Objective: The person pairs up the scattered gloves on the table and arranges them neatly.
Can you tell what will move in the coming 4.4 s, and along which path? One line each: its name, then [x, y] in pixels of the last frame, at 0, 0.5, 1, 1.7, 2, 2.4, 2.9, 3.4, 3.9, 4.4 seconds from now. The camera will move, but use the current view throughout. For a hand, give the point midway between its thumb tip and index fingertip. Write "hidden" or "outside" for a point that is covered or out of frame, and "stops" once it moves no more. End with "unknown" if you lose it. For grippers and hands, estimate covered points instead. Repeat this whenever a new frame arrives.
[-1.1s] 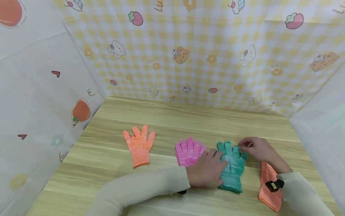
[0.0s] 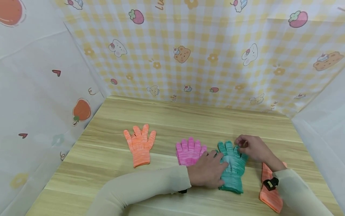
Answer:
pink knit gloves: [190, 155] [190, 155] [190, 155] [190, 155] [190, 155] [190, 155] [190, 155] [190, 155] [190, 155] [188, 147]
left hand: [225, 175] [225, 175] [226, 171] [228, 173] [230, 178] [229, 178] [230, 178] [230, 178] [230, 174] [210, 167]
right hand: [236, 149] [238, 149] [227, 144] [229, 141] [223, 143] [222, 146] [222, 144] [224, 141] [233, 154] [233, 161]

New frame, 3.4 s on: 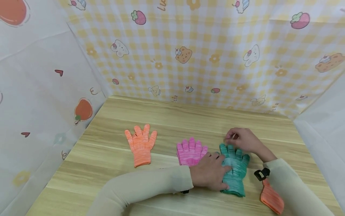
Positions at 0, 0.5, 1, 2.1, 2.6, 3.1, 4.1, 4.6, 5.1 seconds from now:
green knit gloves: [235, 167] [233, 164] [231, 163] [227, 151] [227, 149] stops
pink knit gloves: [191, 154] [191, 154] [188, 147] [194, 146] [194, 144] [171, 147] stops
orange knit glove: [141, 145] [141, 145] [141, 145] [141, 145] [141, 145] [141, 145] [141, 145] [145, 146] [153, 141]
left hand: [231, 179] [231, 175] [211, 167] [191, 159] [192, 157] [171, 151] [134, 144] [141, 145] [148, 140]
right hand: [225, 141] [234, 155] [234, 162] [226, 168] [226, 166] [229, 161] [163, 143] [149, 142] [157, 140]

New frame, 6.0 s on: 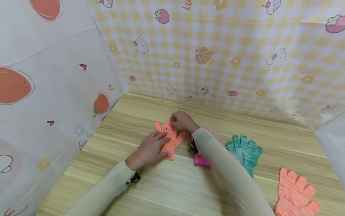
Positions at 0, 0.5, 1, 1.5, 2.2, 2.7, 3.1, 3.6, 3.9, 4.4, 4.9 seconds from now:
left hand: [168, 148] [168, 148] [167, 149] [168, 147] [162, 143] [163, 143] [162, 143] [165, 141] [191, 145] [241, 187] [269, 207]
right hand: [169, 123] [174, 121] [166, 123] [171, 120] [181, 125] [184, 133] [182, 131] [217, 128] [254, 144] [302, 169] [308, 177]

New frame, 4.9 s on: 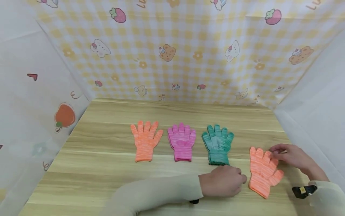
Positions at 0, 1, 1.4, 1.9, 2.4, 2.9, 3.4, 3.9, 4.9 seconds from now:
orange knit glove: [264, 172] [259, 171] [253, 168] [246, 158] [231, 148] [209, 141] [187, 138] [170, 137] [139, 137]
left hand: [241, 186] [246, 185] [237, 181] [234, 170] [223, 158] [202, 152] [179, 150] [161, 152] [134, 157]
right hand: [271, 153] [265, 155] [263, 152] [262, 147] [250, 135] [232, 125] [210, 120] [192, 116] [152, 113]

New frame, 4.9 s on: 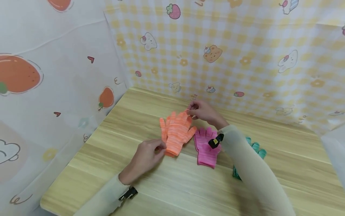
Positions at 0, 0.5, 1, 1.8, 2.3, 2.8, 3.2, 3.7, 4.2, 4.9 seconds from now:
orange knit glove: [178, 133] [173, 135] stops
left hand: [163, 151] [160, 154] [160, 154] [158, 122] [162, 119] [159, 120] [159, 119] [160, 119] [159, 118] [157, 120]
right hand: [186, 111] [178, 114] [177, 116] [178, 123] [175, 141] [175, 143] [172, 145] [171, 154] stops

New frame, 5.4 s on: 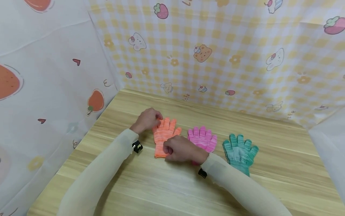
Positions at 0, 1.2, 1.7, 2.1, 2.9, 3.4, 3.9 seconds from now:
left hand: [158, 121] [160, 118] [167, 118] [166, 119] [173, 122] [174, 122] [179, 131]

